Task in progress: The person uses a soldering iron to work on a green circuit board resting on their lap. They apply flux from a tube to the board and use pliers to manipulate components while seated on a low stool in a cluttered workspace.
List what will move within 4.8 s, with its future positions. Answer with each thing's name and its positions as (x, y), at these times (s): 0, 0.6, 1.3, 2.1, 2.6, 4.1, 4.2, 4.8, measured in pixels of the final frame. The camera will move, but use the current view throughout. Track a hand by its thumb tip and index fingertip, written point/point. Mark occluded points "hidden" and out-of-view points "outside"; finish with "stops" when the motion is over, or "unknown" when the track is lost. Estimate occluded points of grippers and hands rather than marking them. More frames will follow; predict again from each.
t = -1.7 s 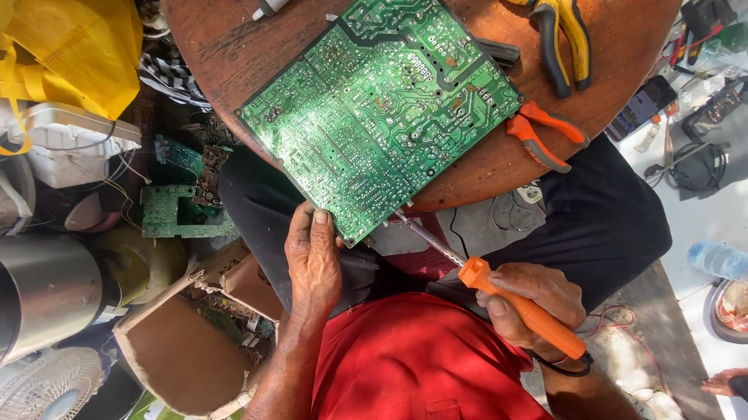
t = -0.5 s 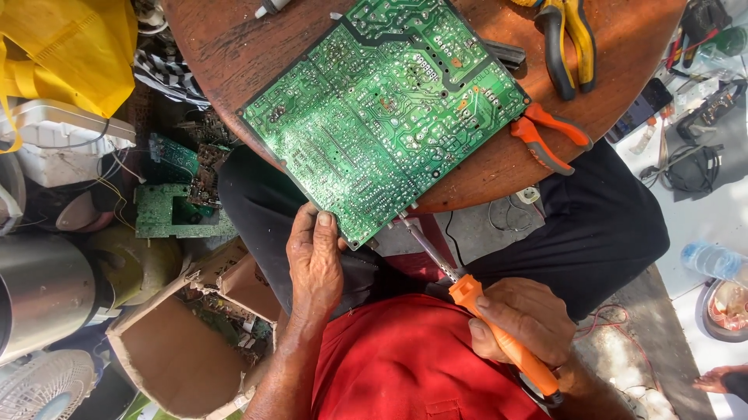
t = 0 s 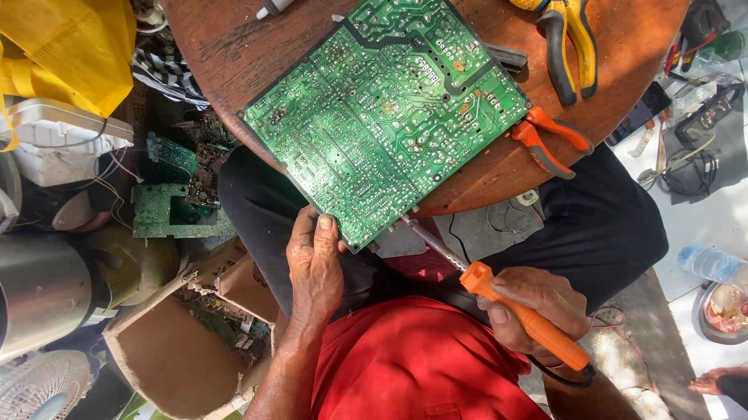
orange-handled soldering iron: (493, 291) (509, 267) (484, 302) (499, 296) (500, 298) (489, 294) (490, 292) (499, 290)
right hand: (494, 302)/(498, 287) (515, 271)/(509, 256) (479, 315)/(485, 295) (501, 309)/(504, 290) (500, 316)/(510, 296) (484, 306)/(494, 290) (489, 304)/(495, 287) (499, 304)/(504, 288)

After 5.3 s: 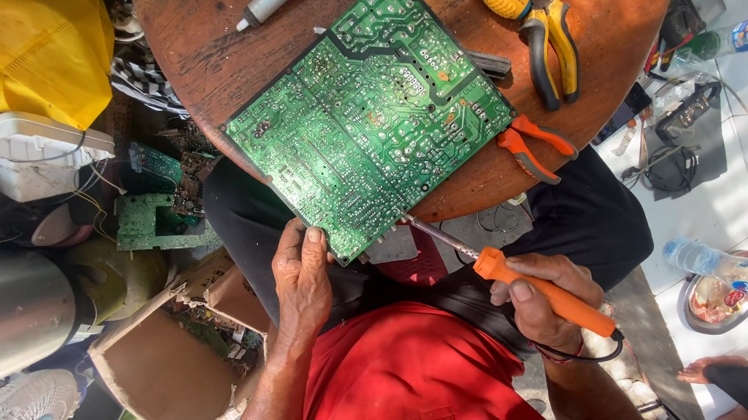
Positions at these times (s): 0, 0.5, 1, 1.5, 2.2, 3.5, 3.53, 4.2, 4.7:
large green circuit board: (368, 128) (369, 129) (369, 128) (368, 127) (367, 128) (365, 133) (365, 131) (370, 126) (368, 160)
orange-handled soldering iron: (508, 273) (511, 279) (492, 291) (500, 283) (479, 306) (513, 285) (512, 285) (509, 282) (529, 292)
left hand: (314, 229)/(326, 241) (314, 232)/(327, 231) (315, 231)/(329, 236) (314, 228)/(326, 240) (318, 231)/(330, 239) (381, 253)/(301, 186) (378, 250)/(308, 190) (356, 244)/(308, 203) (319, 261)/(268, 207)
right hand: (517, 281)/(512, 264) (522, 291)/(519, 267) (493, 299)/(496, 285) (507, 293)/(503, 274) (477, 317)/(480, 299) (505, 325)/(516, 298) (503, 327)/(514, 299) (501, 331)/(513, 300) (505, 344)/(534, 323)

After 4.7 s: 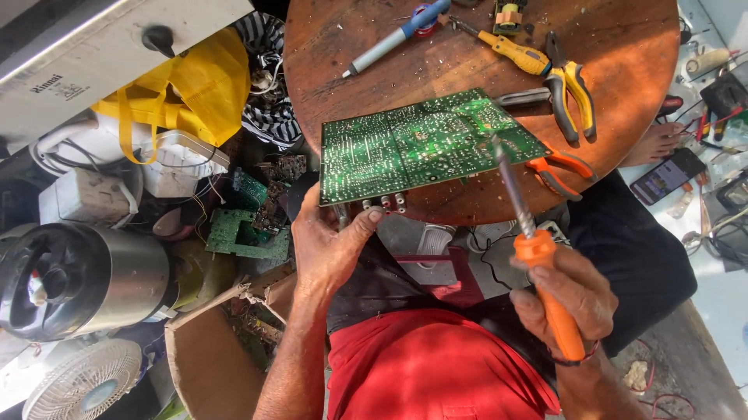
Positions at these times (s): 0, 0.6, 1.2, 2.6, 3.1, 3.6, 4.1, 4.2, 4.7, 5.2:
large green circuit board: (421, 146) (419, 144) (408, 138) (416, 140) (416, 154) (416, 161) (407, 164) (409, 164) (413, 163) (415, 161)
orange-handled soldering iron: (536, 251) (584, 114) (542, 127) (564, 121) (479, 221) (554, 221) (475, 176) (480, 173) (475, 169) (479, 157)
left hand: (379, 208)/(348, 177) (341, 188)/(333, 187) (346, 186)/(320, 166) (365, 191)/(350, 204) (363, 204)/(356, 193) (374, 218)/(371, 208) (368, 214)/(356, 203) (377, 221)/(365, 207) (383, 228)/(380, 226) (385, 227)/(326, 171)
right hand: (517, 297)/(539, 273) (539, 161)/(570, 140) (502, 167)/(529, 152) (517, 174)/(556, 148) (473, 273)/(494, 245) (563, 255)/(580, 250) (456, 212)/(457, 195) (459, 206)/(462, 189) (462, 201)/(458, 185) (461, 192)/(461, 180)

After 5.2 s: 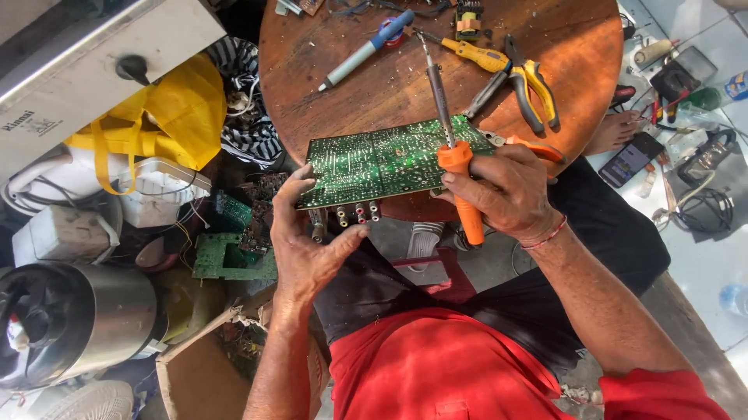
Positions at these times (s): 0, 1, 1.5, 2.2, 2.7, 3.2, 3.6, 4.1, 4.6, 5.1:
large green circuit board: (395, 162) (395, 148) (382, 142) (396, 122) (402, 122) stops
orange-handled soldering iron: (453, 152) (480, 265) (511, 250) (513, 266) (530, 262) (584, 254) (622, 283) (572, 306) (558, 301) (546, 296)
blue and grey desoldering pump: (367, 49) (367, 49) (367, 49) (367, 49) (373, 43) outside (461, 120) (391, 199) (329, 218) (280, 230)
left hand: (373, 228)/(311, 179) (381, 226)/(332, 197) (389, 223)/(349, 200) (387, 212)/(346, 167) (368, 56)/(350, 53) outside/(420, 3) (424, 62)/(457, 127) (383, 184)/(384, 169) (305, 190)/(313, 183) (266, 230)/(278, 229)
right hand: (441, 187)/(439, 174) (483, 293)/(496, 269) (507, 291)/(514, 262) (506, 294)/(514, 266) (526, 289)/(530, 263) (588, 279)/(587, 255) (630, 312)/(626, 283) (581, 339)/(575, 306) (568, 335)/(564, 305) (550, 322)/(549, 298)

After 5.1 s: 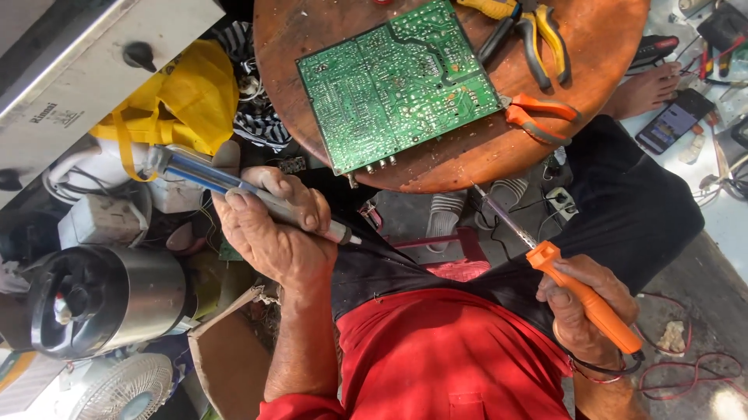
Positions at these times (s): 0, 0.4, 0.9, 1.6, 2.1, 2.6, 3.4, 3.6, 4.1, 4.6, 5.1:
orange-handled soldering iron: (550, 264) (547, 256) (531, 263) (487, 298) (490, 264) (414, 204) (433, 197) (434, 200) (421, 221) (414, 213) (589, 10)
blue and grey desoldering pump: (251, 195) (263, 201) (254, 230) (255, 220) (262, 205) (318, 202) (291, 209) (310, 207) (320, 211) (315, 215) (398, 152)
left hand: (237, 195)/(252, 195) (172, 220)/(276, 202) (180, 230)/(260, 230) (214, 205)/(231, 196) (212, 203)/(244, 189) (276, 177)/(297, 171) (250, 202)/(267, 190) (275, 193)/(294, 186) (282, 187)/(301, 189) (298, 208)/(309, 197) (403, 159)/(391, 152)
right hand: (555, 291)/(555, 266) (553, 286)/(553, 260) (528, 288)/(535, 266) (486, 330)/(488, 304) (489, 292)/(497, 266) (390, 251)/(413, 232) (413, 233)/(430, 224) (408, 239)/(430, 227) (417, 256)/(427, 237) (407, 244)/(419, 251) (599, 67)/(574, 34)

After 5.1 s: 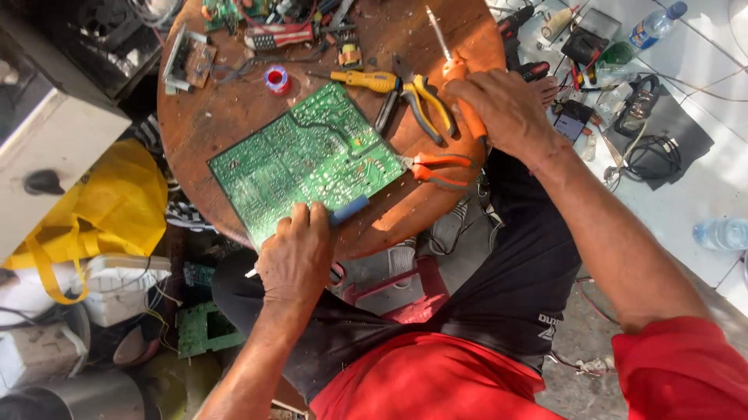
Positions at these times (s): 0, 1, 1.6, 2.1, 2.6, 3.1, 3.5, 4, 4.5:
large green circuit board: (306, 163) (249, 132) (271, 164) stops
orange-handled soldering iron: (455, 72) (422, 28) (425, 23) stops
blue and grey desoldering pump: (321, 226) (217, 218) (288, 238) (367, 265) (465, 298) (432, 334) (401, 352) (383, 363) (362, 333)
left hand: (329, 230)/(315, 228) (216, 201)/(220, 196) (270, 233)/(285, 223) unknown
right hand: (478, 114)/(447, 95) (442, 32)/(412, 18) (557, 61)/(558, 23) (585, 230)/(582, 224) (499, 307)/(476, 286) (483, 325)/(466, 305) (430, 341)/(424, 329) (404, 354)/(412, 347) (408, 296)/(416, 296)

